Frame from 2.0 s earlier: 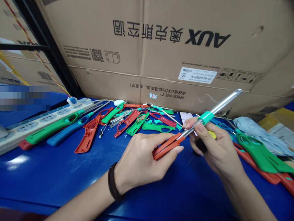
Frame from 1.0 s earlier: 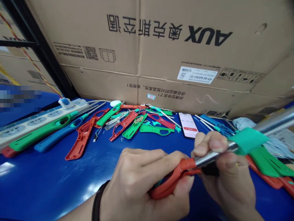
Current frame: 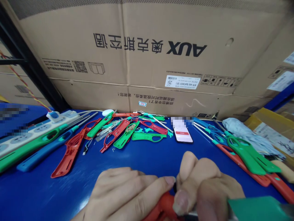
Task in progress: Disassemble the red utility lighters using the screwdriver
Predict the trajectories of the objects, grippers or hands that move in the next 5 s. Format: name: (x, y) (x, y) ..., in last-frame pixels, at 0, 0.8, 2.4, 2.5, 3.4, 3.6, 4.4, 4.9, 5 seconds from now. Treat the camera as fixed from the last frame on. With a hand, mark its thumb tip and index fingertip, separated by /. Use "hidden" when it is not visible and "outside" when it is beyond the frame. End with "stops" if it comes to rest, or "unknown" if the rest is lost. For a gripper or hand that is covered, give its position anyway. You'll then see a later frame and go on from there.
red utility lighter with green collar: (165, 206) (159, 176) (161, 176) (162, 177) (163, 181) (164, 186) (162, 178) (160, 168) (160, 167)
black screwdriver with yellow cap: hidden (216, 174) hidden hidden (227, 181) (227, 182) (215, 179) (201, 166) (202, 166)
left hand: (165, 202)/(172, 180) (157, 179)/(168, 167) unknown
right hand: (201, 199)/(183, 211) (176, 175)/(190, 160) (187, 174)/(197, 155) (183, 169)/(196, 151) (201, 184)/(202, 160) (200, 183)/(204, 158) (185, 173)/(191, 155) (178, 158)/(186, 144) (177, 155)/(184, 142)

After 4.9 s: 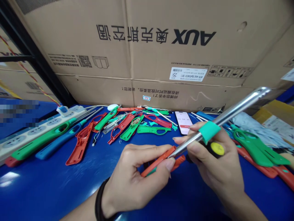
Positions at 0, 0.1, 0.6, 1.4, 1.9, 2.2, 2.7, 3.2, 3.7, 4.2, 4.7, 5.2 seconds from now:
red utility lighter with green collar: (168, 155) (167, 154) (168, 150) (166, 147) (168, 149) (167, 148) (174, 144) (178, 136) (176, 140) (175, 143) (182, 138) (186, 136)
black screwdriver with yellow cap: (209, 151) (210, 151) (197, 151) (194, 149) (194, 145) (195, 146) (203, 151) (205, 154) (203, 152) (200, 150) (201, 154) (205, 154)
left hand: (172, 163)/(179, 164) (171, 163)/(178, 161) (173, 163)/(174, 167) (173, 156)/(169, 166) (175, 157)/(173, 170) (175, 155)/(171, 168) (172, 151)/(168, 162) (175, 155)/(166, 160) (176, 157)/(171, 147) (173, 159)/(166, 156) (187, 178)/(181, 160) (174, 149)/(176, 164)
right hand: (186, 145)/(194, 131) (185, 142)/(192, 130) (181, 133)/(187, 128) (178, 130)/(180, 123) (171, 141)/(164, 134) (169, 143)/(166, 143) (179, 136)/(175, 137) (185, 129)/(180, 131) (181, 136)/(176, 135) (179, 139)/(175, 137) (191, 128)/(181, 124) (194, 128)/(184, 120)

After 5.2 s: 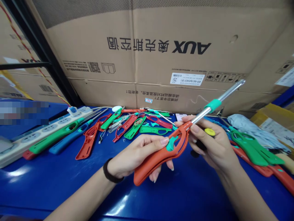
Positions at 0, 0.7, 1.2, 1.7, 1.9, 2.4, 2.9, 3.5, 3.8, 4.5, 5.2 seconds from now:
red utility lighter with green collar: (183, 131) (181, 131) (171, 131) (165, 133) (167, 138) (166, 159) (158, 161) (157, 157) (157, 157) (159, 158) (160, 156)
black screwdriver with yellow cap: (198, 146) (198, 145) (199, 150) (193, 153) (198, 158) (255, 211) (187, 160) (190, 155) (187, 154) (190, 150) (194, 156)
left hand: (172, 142)/(174, 156) (169, 137)/(171, 150) (172, 154)/(168, 137) (160, 144)/(157, 134) (157, 147)/(157, 137) (156, 169)/(159, 156) (148, 165)/(156, 156) (150, 166)/(154, 153) (151, 167)/(155, 153) (152, 170)/(156, 152) (150, 157)/(156, 149)
right hand: (190, 125)/(182, 119) (189, 118)/(175, 119) (178, 122)/(169, 124) (174, 127)/(168, 129) (175, 128)/(174, 132) (193, 166)/(189, 177) (160, 164)/(164, 162) (162, 159)/(165, 158) (163, 159)/(164, 158) (164, 156)/(164, 155) (169, 158)/(169, 159)

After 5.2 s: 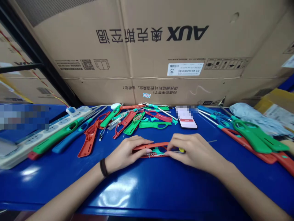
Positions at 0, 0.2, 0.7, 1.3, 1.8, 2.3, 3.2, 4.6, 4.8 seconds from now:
black screwdriver with yellow cap: (194, 147) (191, 150) (187, 151) (189, 147) (186, 148) (186, 146) (214, 158) (202, 155) (202, 155)
right hand: (168, 151)/(169, 152) (168, 155)/(165, 153) (167, 153)/(165, 156) (174, 148)/(173, 149) (177, 151)/(174, 151) (176, 149)/(173, 149) (187, 158)/(171, 152) (177, 151)/(173, 145) (178, 151)/(174, 150)

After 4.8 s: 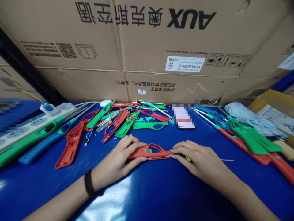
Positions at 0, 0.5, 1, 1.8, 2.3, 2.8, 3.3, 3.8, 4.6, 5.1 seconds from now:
black screwdriver with yellow cap: (202, 160) (203, 161) (205, 163) (205, 162) (206, 162) (205, 159) (198, 150) (197, 149) (199, 147) (199, 145)
left hand: (143, 159)/(149, 146) (144, 158)/(148, 145) (143, 156)/(147, 144) (145, 156)/(149, 145) (143, 159)/(147, 147) (142, 161)/(146, 146) (143, 158)/(147, 145) (145, 158)/(147, 149) (161, 153)/(162, 150) (162, 154)/(162, 151)
right hand: (177, 155)/(172, 154) (176, 157)/(171, 156) (181, 158)/(174, 156) (182, 157)/(174, 157) (181, 158)/(175, 157) (177, 158)/(171, 151) (170, 153)/(167, 147) (169, 153)/(166, 144) (169, 152)/(170, 150) (167, 152)/(168, 149)

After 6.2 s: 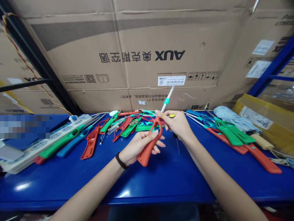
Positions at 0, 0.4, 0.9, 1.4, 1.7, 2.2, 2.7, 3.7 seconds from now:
black screwdriver with yellow cap: (175, 133) (176, 137) (174, 145) (177, 142) (176, 140) (167, 127) (166, 128) (184, 130)
left hand: (160, 131)/(164, 138) (157, 133)/(158, 141) (157, 134)/(158, 141) (156, 132)/(158, 149) (158, 132)/(159, 148) (157, 132)/(150, 139) (160, 135)/(156, 137) (155, 126)/(156, 136)
right hand: (156, 111)/(161, 123) (152, 121)/(157, 129) (148, 129)/(156, 136) (158, 118)/(166, 126) (157, 118)/(164, 127) (154, 121)/(153, 121) (153, 121)/(149, 123) (168, 103)/(166, 106)

